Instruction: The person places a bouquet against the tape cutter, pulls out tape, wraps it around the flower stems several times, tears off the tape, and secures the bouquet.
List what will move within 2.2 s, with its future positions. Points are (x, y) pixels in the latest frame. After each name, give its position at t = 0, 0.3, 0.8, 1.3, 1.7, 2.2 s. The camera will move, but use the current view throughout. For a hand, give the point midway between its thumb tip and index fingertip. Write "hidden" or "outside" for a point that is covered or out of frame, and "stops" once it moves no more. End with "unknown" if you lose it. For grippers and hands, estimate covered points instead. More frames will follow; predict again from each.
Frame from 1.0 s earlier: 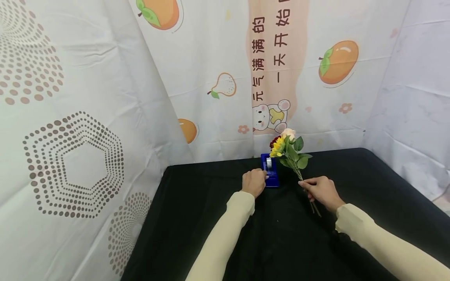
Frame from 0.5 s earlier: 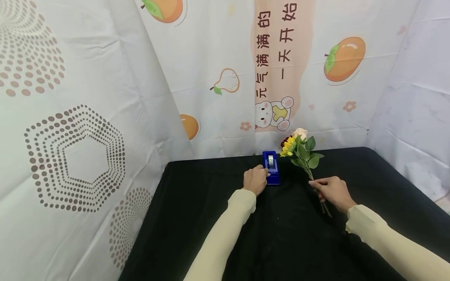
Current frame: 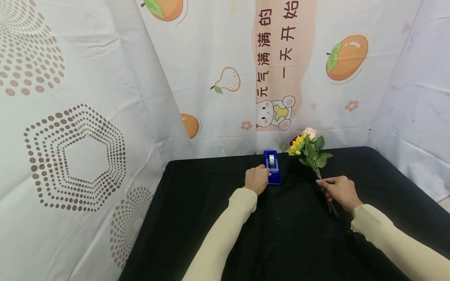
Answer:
flower bouquet: (311, 158) (317, 159) (330, 161) (335, 169) (333, 169) hidden
right hand: (325, 183) (331, 184) (343, 188) (349, 196) (347, 198) unknown

